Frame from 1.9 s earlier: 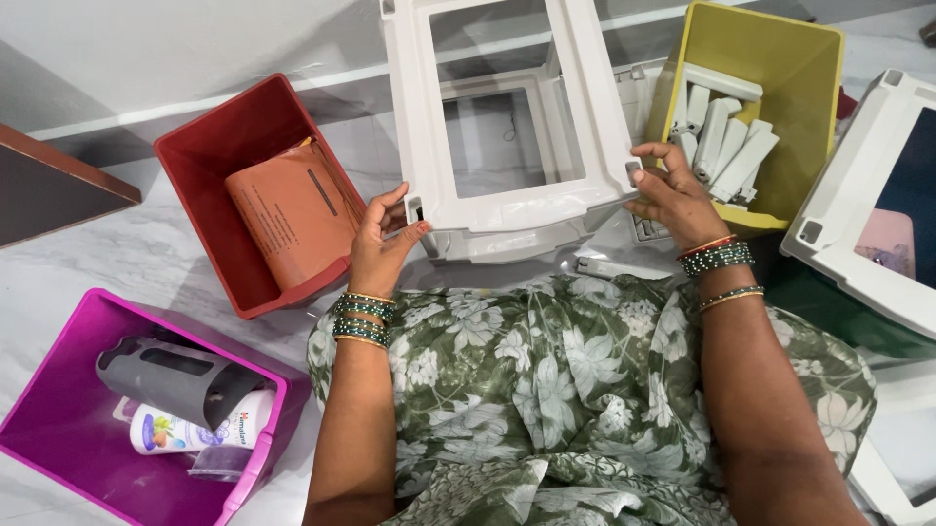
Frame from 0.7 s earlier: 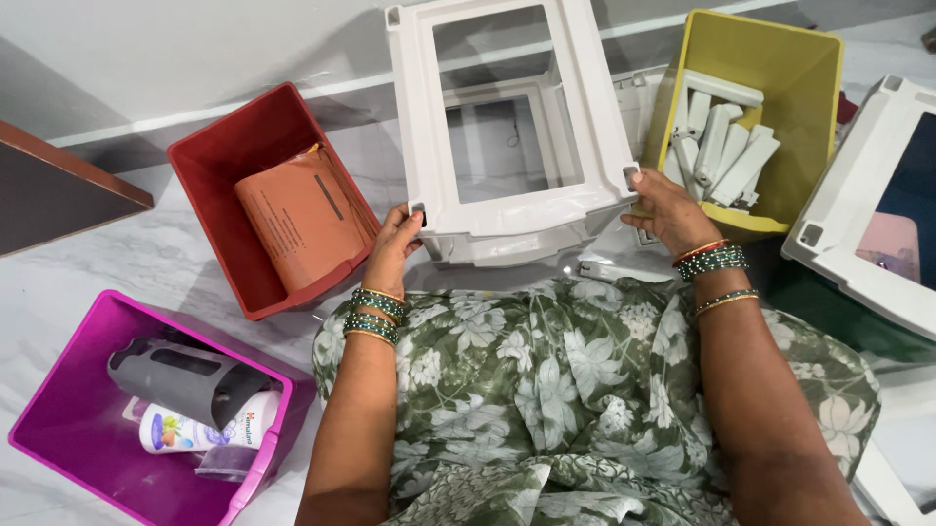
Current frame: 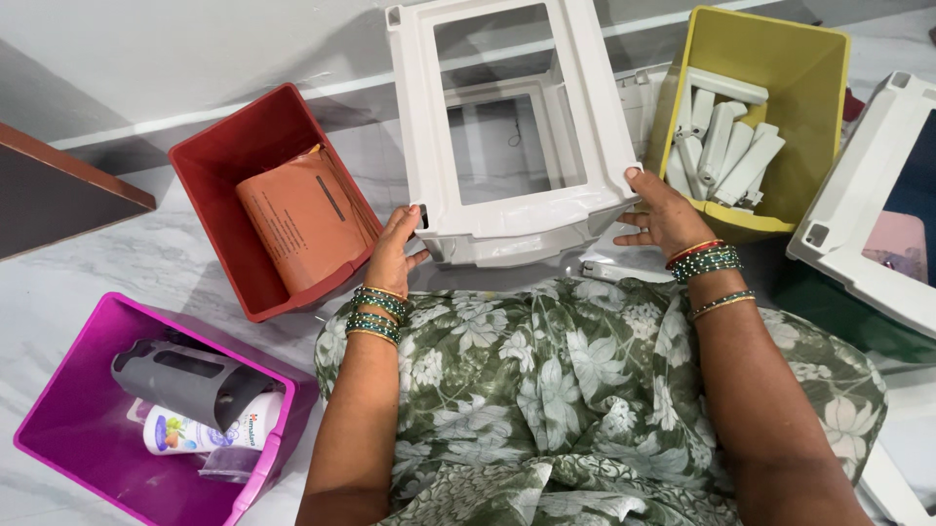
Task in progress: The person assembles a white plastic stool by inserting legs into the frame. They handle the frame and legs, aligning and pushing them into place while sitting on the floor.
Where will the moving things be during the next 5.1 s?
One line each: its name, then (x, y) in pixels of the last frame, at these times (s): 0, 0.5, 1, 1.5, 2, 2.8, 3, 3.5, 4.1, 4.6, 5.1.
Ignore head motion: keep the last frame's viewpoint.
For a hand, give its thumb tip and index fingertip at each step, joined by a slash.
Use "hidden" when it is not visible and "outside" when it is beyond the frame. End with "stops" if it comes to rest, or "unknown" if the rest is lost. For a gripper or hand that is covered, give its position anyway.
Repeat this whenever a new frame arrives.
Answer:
white plastic stool frame: (512, 120) (517, 125) (518, 148) (509, 139) (493, 145) (476, 143) (479, 148) (496, 149) (476, 158) (499, 162) (525, 164)
left hand: (411, 209)/(423, 207) (418, 210)/(427, 220) (439, 232)/(451, 240) (380, 112)/(359, 85) (390, 103)/(364, 77) (389, 114)/(362, 83) (391, 114)/(363, 84) (384, 110)/(358, 83) (353, 142)/(323, 116) (376, 202)/(347, 176) (425, 282)/(426, 262)
right hand: (634, 172)/(622, 174) (639, 174)/(625, 174) (674, 158)/(657, 167) (677, 167)/(664, 174) (510, 124)/(515, 90) (372, 103)/(363, 69) (375, 104)/(367, 72) (510, 167)/(509, 132) (550, 246)/(564, 210) (625, 209)/(636, 170) (635, 194)/(667, 144)

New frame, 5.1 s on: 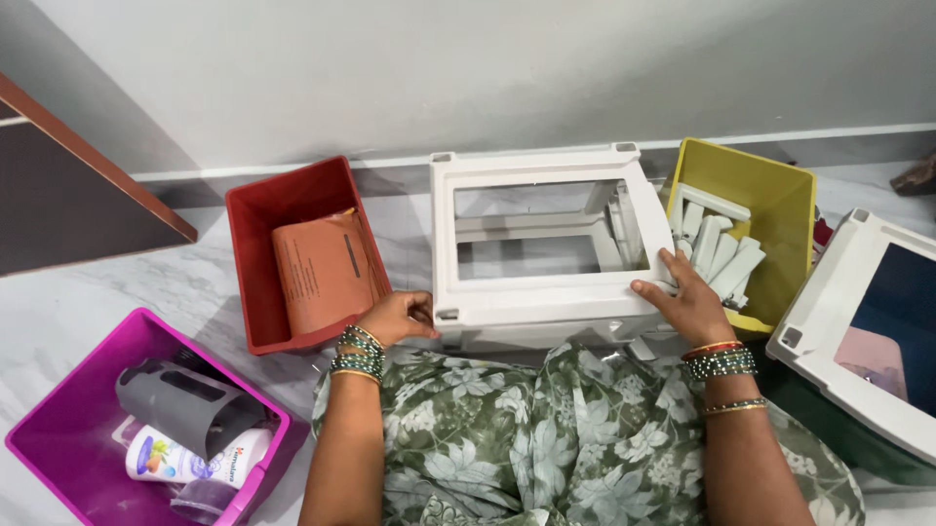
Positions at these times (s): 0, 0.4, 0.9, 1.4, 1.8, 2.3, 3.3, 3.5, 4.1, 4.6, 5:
white plastic stool frame: (544, 245) (526, 245) (521, 249) (512, 240) (516, 243) (523, 235) (556, 229) (555, 222) (532, 216) (530, 226) (538, 216)
left hand: (437, 333)/(440, 315) (417, 216)/(411, 209) (431, 193)/(425, 173) (430, 191)/(423, 168) (431, 193)/(424, 171) (425, 199)/(416, 174) (469, 269)/(435, 228) (462, 244)/(436, 204) (418, 204)/(391, 198) (417, 182)/(384, 177) (509, 268)/(440, 231)
right hand: (635, 288)/(665, 251) (627, 282)/(650, 256) (485, 203)/(463, 174) (448, 188)/(428, 162) (453, 191)/(438, 163) (528, 213)/(516, 180) (666, 278)/(675, 263) (656, 280)/(662, 274) (601, 306)/(604, 298) (554, 330)/(557, 329) (537, 331)/(538, 328)

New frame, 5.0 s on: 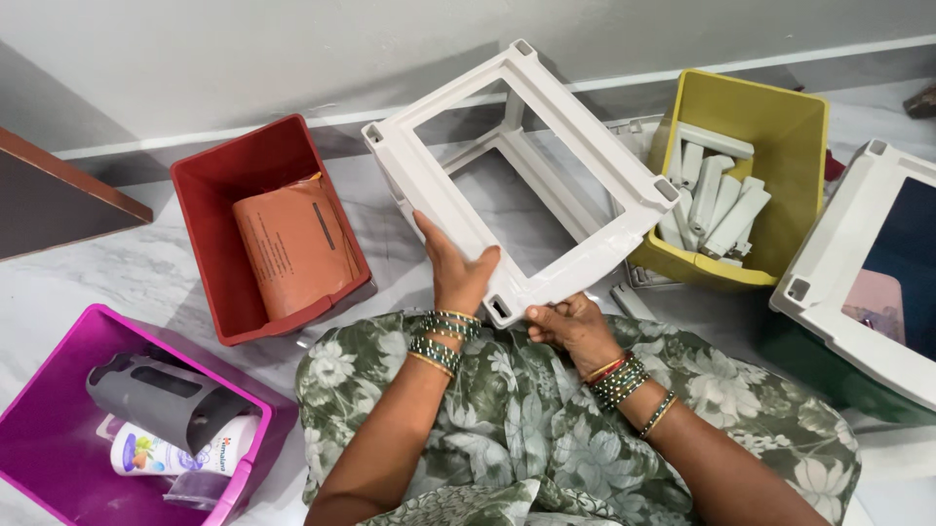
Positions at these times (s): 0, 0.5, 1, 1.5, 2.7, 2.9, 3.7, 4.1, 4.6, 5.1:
white plastic stool frame: (521, 187) (518, 171) (515, 160) (518, 163) (510, 162) (515, 156) (517, 165) (526, 166) (511, 165) (509, 168)
left hand: (495, 247)/(415, 214) (455, 218)/(400, 164) (447, 197)/(402, 139) (460, 212)/(409, 176) (406, 206)/(406, 189) (418, 205)/(409, 187) (447, 218)/(423, 169) (449, 219)/(427, 170) (451, 217)/(428, 170) (440, 202)/(399, 165)
right hand: (530, 312)/(531, 308) (630, 298)/(654, 257) (612, 247)/(630, 249) (617, 248)/(626, 250) (470, 282)/(455, 252) (458, 219)/(446, 190) (463, 95)/(449, 77) (544, 79)/(538, 65) (567, 126)/(578, 129) (572, 235)/(596, 190)

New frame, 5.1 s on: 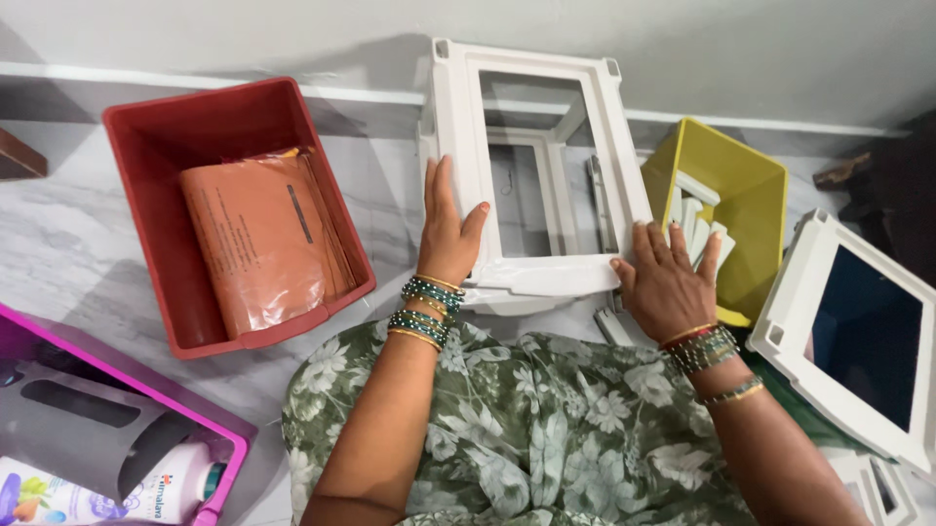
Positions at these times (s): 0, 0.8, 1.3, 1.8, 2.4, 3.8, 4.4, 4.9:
white plastic stool frame: (535, 175) (530, 172) (525, 168) (543, 169) (566, 172) stops
white plastic stool leg: (613, 326) (613, 326) (613, 326) (613, 326) (613, 326) (606, 327) (641, 334) (655, 290)
left hand: (485, 204)/(443, 156) (472, 200)/(432, 164) (468, 197)/(434, 165) (457, 195)/(438, 163) (458, 217)/(470, 192) (581, 331)/(585, 299) (590, 325)/(588, 305) (544, 284)/(541, 263)
right hand: (617, 258)/(640, 217) (518, 72)/(555, 57) (472, 140)/(476, 123) (493, 293)/(495, 263) (556, 386)/(555, 384) (598, 350)/(592, 314) (624, 357)/(619, 313) (680, 321)/(693, 275)

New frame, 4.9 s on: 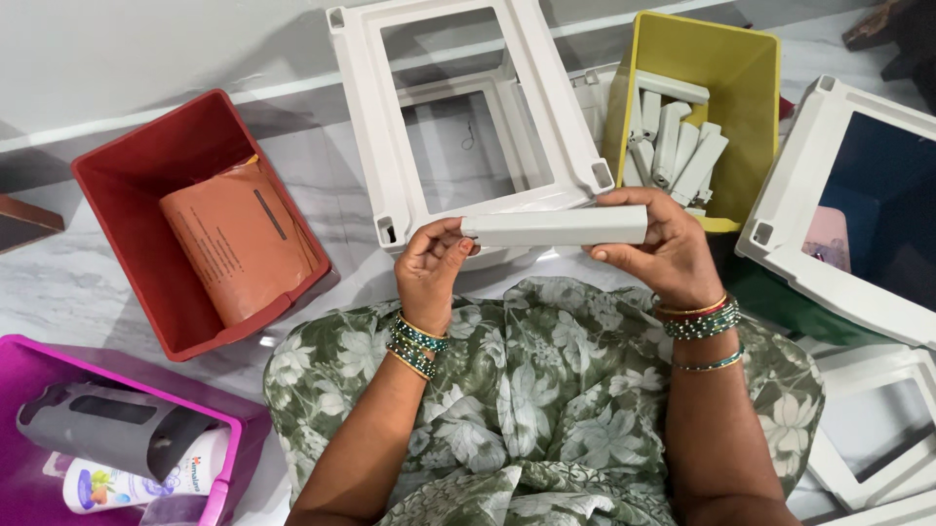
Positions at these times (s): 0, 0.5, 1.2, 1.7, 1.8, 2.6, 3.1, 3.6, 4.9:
white plastic stool leg: (554, 226) (571, 278) (576, 244) (591, 219) (597, 218) (575, 242) (589, 236) (526, 215) (382, 184)
left hand: (466, 242)/(460, 222) (496, 264)/(500, 246) (498, 265)/(499, 248) (518, 297)/(506, 268) (495, 281)/(484, 264) (532, 318)/(527, 280) (518, 305)/(512, 288) (442, 267)/(439, 255) (392, 250)/(372, 217)
right hand: (598, 253)/(606, 201) (577, 320)/(587, 264) (586, 264)/(614, 196) (635, 202)/(646, 152) (643, 202)/(650, 152) (631, 213)/(610, 166) (623, 236)/(642, 157) (516, 248)/(523, 198) (376, 233)/(385, 177)

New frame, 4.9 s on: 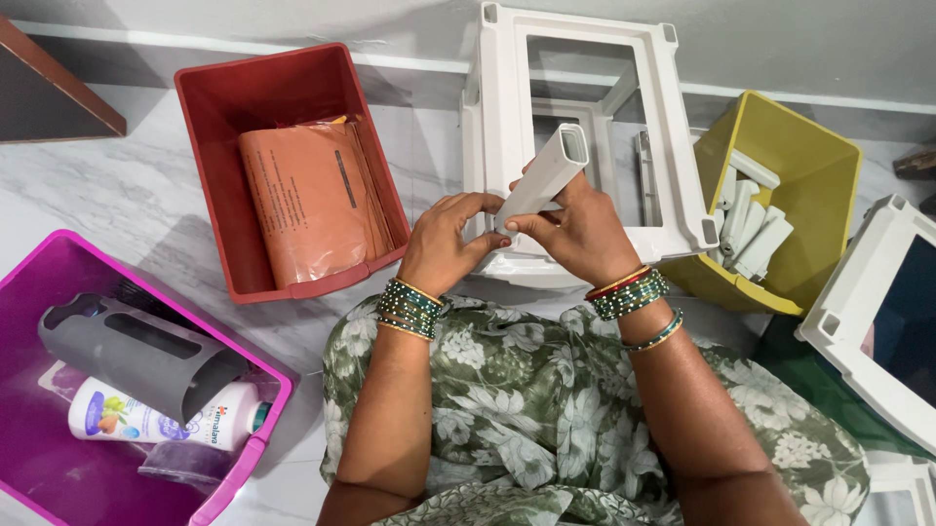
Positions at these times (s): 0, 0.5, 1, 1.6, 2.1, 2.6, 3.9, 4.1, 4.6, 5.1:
white plastic stool frame: (588, 146) (589, 149) (588, 148) (594, 149) (604, 146) (610, 150) (600, 147) (598, 151) stops
white plastic stool leg: (541, 178) (530, 181) (535, 184) (543, 183) (673, 200) (634, 259) (650, 252) (653, 256) (643, 254) (690, 221)
left hand: (508, 243)/(498, 205) (510, 243)/(497, 206) (511, 245)/(500, 206) (511, 248)/(504, 204) (499, 225)/(496, 197) (501, 234)/(497, 210) (518, 244)/(509, 234) (538, 255)/(507, 235) (530, 256)/(513, 248) (525, 233)/(521, 219)
right hand: (510, 222)/(531, 172) (505, 227)/(533, 172) (509, 231)/(531, 179) (513, 228)/(536, 174) (631, 231)/(647, 193) (622, 279)/(644, 229) (617, 279)/(648, 242) (621, 284)/(656, 251) (618, 281)/(649, 252) (682, 218)/(656, 210)

